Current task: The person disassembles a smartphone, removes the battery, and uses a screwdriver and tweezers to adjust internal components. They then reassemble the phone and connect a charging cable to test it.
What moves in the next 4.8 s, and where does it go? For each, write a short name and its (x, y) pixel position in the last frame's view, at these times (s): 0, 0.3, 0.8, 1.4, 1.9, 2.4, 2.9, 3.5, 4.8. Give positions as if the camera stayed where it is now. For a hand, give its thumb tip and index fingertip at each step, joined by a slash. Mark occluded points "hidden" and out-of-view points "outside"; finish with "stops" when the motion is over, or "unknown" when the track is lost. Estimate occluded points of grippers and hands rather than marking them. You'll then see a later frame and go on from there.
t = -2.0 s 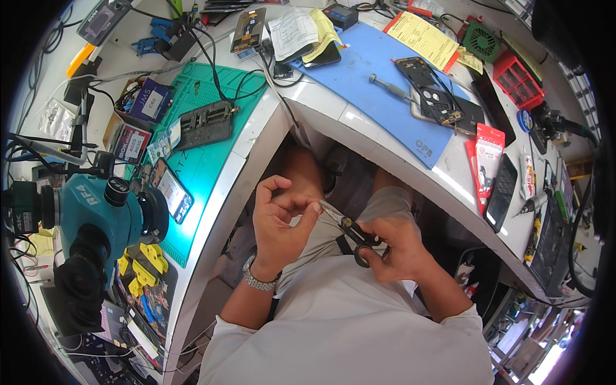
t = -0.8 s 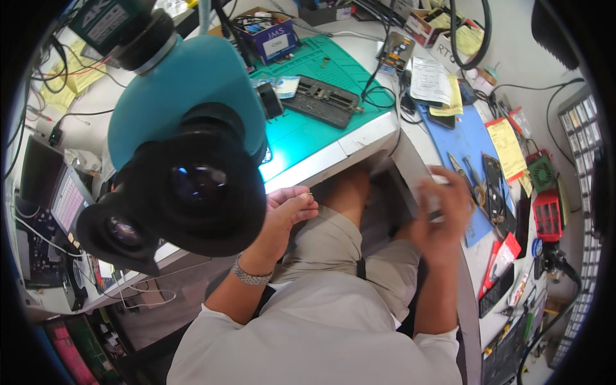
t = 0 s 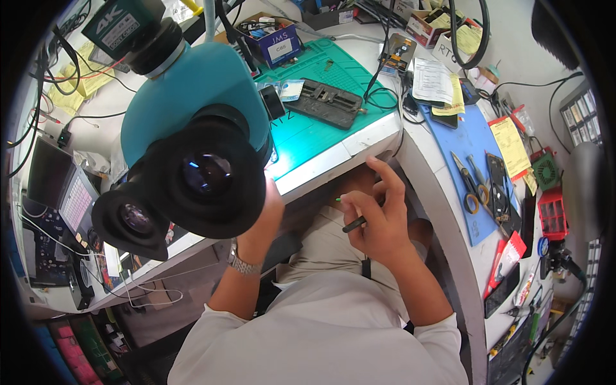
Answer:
opened smartphone with exposed battery: (273, 154) (274, 146) (277, 150) (347, 197) (343, 198) (347, 200) (348, 200) stops
black tweezers: (354, 224) (366, 231) (392, 241) (383, 246) (381, 247) (386, 247) (384, 251) stops
tiny green adhesive piece: (339, 198) (349, 205) (368, 221) (358, 234) (358, 233) (362, 236) stops
left hand: (276, 178)/(271, 171) (248, 147)/(246, 139) (258, 151)/(250, 140) (337, 208)/(331, 186) (342, 220)/(330, 189) (353, 236)/(335, 195) (358, 240)/(335, 194) (357, 243)/(336, 198) (358, 238)/(336, 197)
right hand: (353, 205)/(350, 197) (362, 210)/(361, 205) (375, 222)/(377, 216) (371, 237)/(369, 228) (371, 237)/(370, 229) (375, 239)/(374, 232) (375, 243)/(373, 234) stops

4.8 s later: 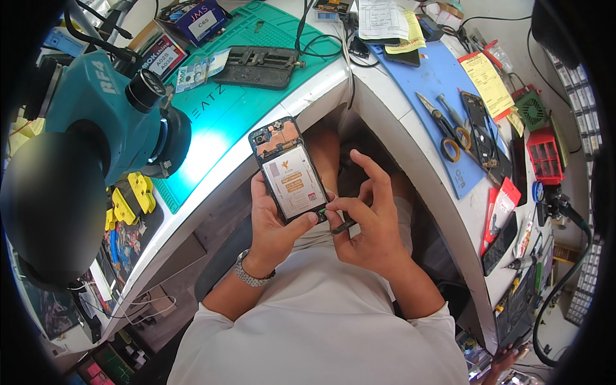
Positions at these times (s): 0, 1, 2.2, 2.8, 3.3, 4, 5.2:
opened smartphone with exposed battery: (290, 171) (288, 174) (307, 183) (309, 186) (316, 189) (314, 185) (309, 186)
black phone midframe cover: (480, 131) (480, 131) (502, 134) (341, 170) (314, 181) (280, 203) (510, 162)
black tweezers: (344, 226) (456, 173) (483, 205) stops
left hand: (317, 211)/(284, 168) (295, 192)/(284, 158) (319, 203)/(311, 172) (294, 189)/(308, 165) (283, 185)/(311, 168) (276, 201)/(297, 178) (277, 188)/(296, 166)
right hand: (341, 216)/(337, 206) (449, 186)/(452, 168) (523, 171)/(528, 169) (394, 205)/(387, 202) (366, 213)/(361, 212) (295, 272)/(304, 261) (497, 183)/(504, 182)

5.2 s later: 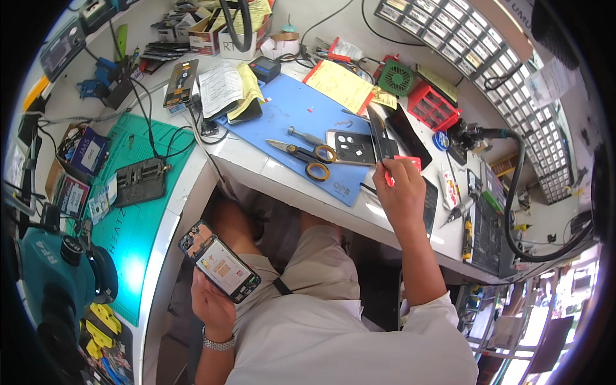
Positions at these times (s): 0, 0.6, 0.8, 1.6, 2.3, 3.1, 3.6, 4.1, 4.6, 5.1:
opened smartphone with exposed battery: (220, 262) (223, 267) (225, 266) (232, 270) (232, 269) (226, 259) (232, 275) (239, 277) stops
black phone midframe cover: (381, 142) (371, 153) stops
left hand: (197, 275)/(204, 250) (218, 273)/(213, 254) (221, 271)/(213, 251) (222, 275)/(219, 255) (223, 275)/(221, 255) (222, 272)/(227, 261) (224, 270)/(227, 260) (237, 274)/(237, 257) stops
right hand: (379, 168)/(384, 163) (350, 118)/(344, 113) (355, 118)/(353, 116) (353, 121)/(352, 120) (333, 126)/(332, 122) (236, 281)/(234, 275) (246, 269)/(229, 266) (250, 268)/(229, 268) (247, 274)/(234, 267) (254, 274)/(238, 269)

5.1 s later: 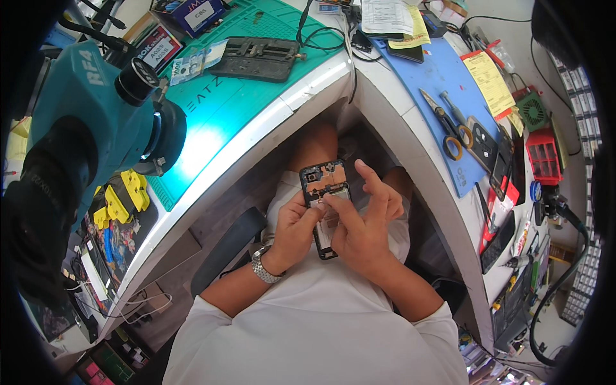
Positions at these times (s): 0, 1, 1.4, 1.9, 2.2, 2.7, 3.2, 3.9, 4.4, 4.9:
opened smartphone with exposed battery: (326, 209) (329, 208) (329, 210) (331, 210) (324, 202) (332, 202) (335, 200) (339, 200) (337, 200) (333, 198)
black phone midframe cover: (503, 162) (503, 162) (503, 162) (503, 162) (503, 162) (503, 159) (523, 158) (337, 192) (334, 192) (331, 193)
left hand: (320, 204)/(331, 188) (320, 206)/(330, 188) (322, 209)/(331, 191) (320, 210)/(332, 189) (312, 208)/(324, 188) (303, 212)/(322, 181) (312, 213)/(328, 176) (307, 205)/(328, 170) (308, 197)/(328, 167) (304, 194)/(320, 167)
right hand: (341, 213)/(329, 199) (340, 210)/(327, 199) (346, 213)/(332, 201) (343, 216)/(329, 201) (339, 214)/(322, 196) (485, 171)/(505, 177) (539, 189)/(539, 189) (382, 216)/(375, 210) (376, 216)/(371, 210) (371, 220)/(370, 209)

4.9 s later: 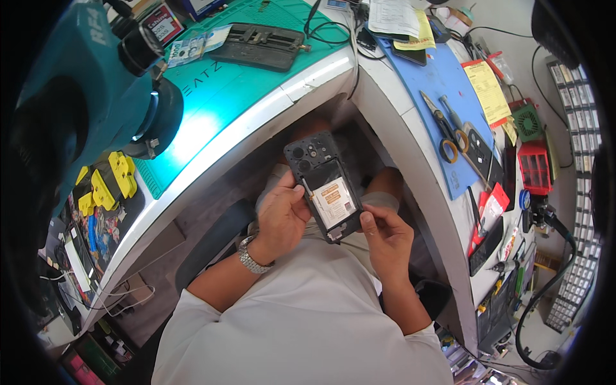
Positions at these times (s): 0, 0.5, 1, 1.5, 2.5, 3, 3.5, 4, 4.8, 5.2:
opened smartphone with exposed battery: (327, 193) (322, 191) (314, 190) (310, 209) (345, 232) (348, 235) (347, 240) (336, 202) (339, 229) (341, 226)
black phone midframe cover: (324, 188) (320, 187) (313, 188) (312, 208) (347, 234) (350, 236) (349, 240) (337, 202) (341, 229) (343, 227)
left hand: (297, 187)/(315, 160) (292, 190)/(308, 161) (281, 172)/(308, 163) (295, 186)/(312, 185) (335, 245)/(327, 240) (335, 247)/(325, 243) (336, 250)/(329, 244) (318, 207)/(319, 194) (333, 238)/(337, 227) (332, 236)/(337, 221)
right hand: (363, 217)/(362, 206) (360, 219)/(356, 210) (348, 223)/(348, 212) (346, 202)/(347, 185) (354, 228)/(356, 224) (355, 237)/(349, 231) (358, 240)/(351, 233) (364, 211)/(362, 199) (346, 231)/(346, 220) (352, 221)/(346, 219)

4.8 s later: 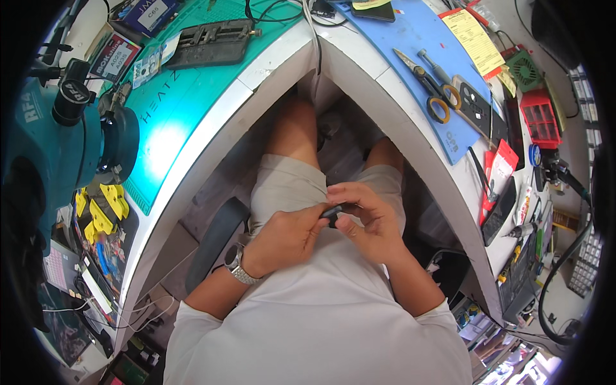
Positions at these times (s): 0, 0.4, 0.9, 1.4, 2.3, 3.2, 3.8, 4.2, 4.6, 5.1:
opened smartphone with exposed battery: (330, 212) (333, 209) (339, 204) (312, 159) (283, 162) (321, 94) (379, 61) (404, 65) stops
black phone midframe cover: (330, 213) (333, 210) (340, 205) hidden hidden (321, 94) (379, 61) (404, 65) stops
gray precision screwdriver: (437, 69) (437, 69) (437, 69) (437, 69) (437, 69) (422, 57) (515, 111) (488, 117) (493, 120) (474, 111)
left hand: (325, 223)/(329, 210) (323, 221)/(329, 204) (319, 222)/(323, 210) (298, 159)/(313, 141) (303, 178)/(278, 132) (350, 144)/(345, 90) (406, 110)/(396, 76) (419, 112)/(415, 75) stops
right hand: (337, 213)/(337, 201) (342, 202)/(338, 199) (363, 188)/(354, 187) (310, 243)/(308, 234) (319, 190)/(325, 175) (428, 67)/(430, 60) (508, 102)/(521, 101) (480, 114)/(507, 115) (482, 116)/(510, 118) (457, 117)/(503, 109)

